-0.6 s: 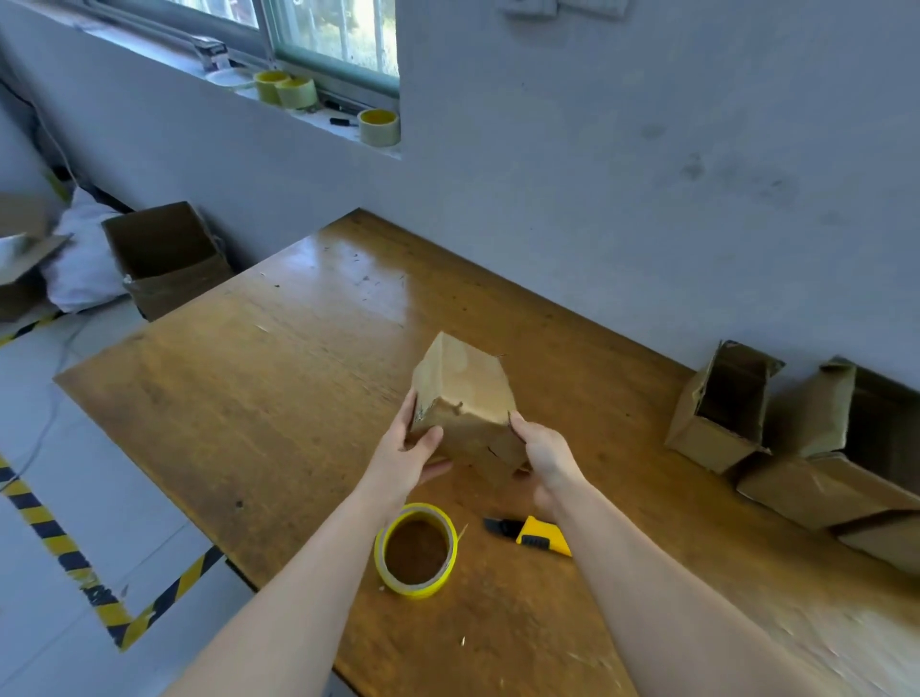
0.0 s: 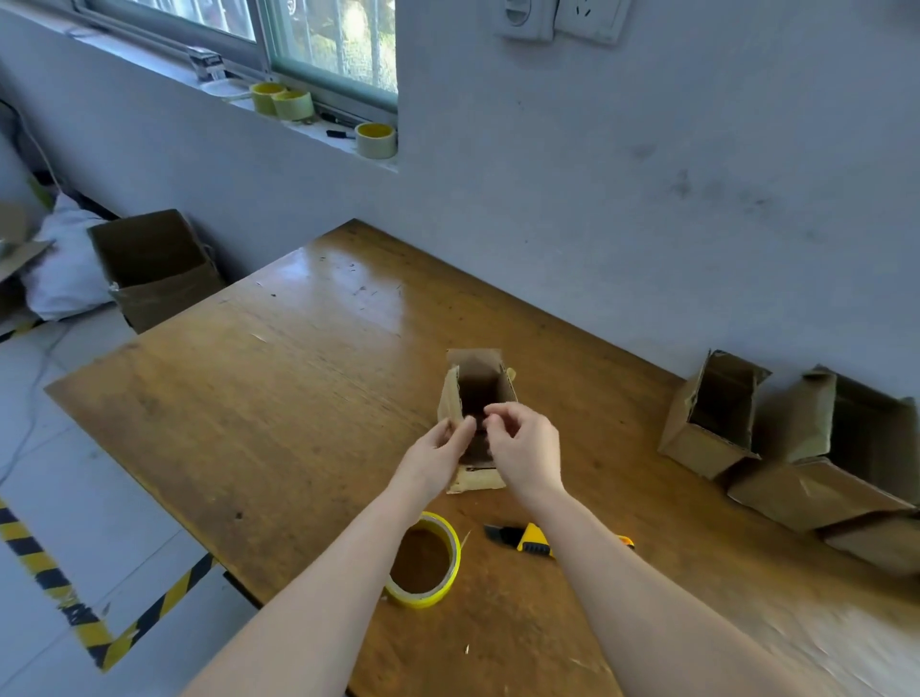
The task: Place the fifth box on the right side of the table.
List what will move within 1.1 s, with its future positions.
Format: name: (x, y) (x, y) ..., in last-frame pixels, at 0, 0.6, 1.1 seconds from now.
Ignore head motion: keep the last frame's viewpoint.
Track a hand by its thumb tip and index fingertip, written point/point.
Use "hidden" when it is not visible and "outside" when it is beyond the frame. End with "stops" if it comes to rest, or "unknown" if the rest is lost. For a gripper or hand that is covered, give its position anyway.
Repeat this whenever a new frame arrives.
small brown cardboard box: (477, 417) (552, 408) (647, 364)
left hand: (472, 418)/(454, 414) (518, 397)/(528, 400) (615, 351)/(616, 358)
right hand: (492, 414)/(484, 406) (584, 424)/(580, 420) (693, 382)/(690, 374)

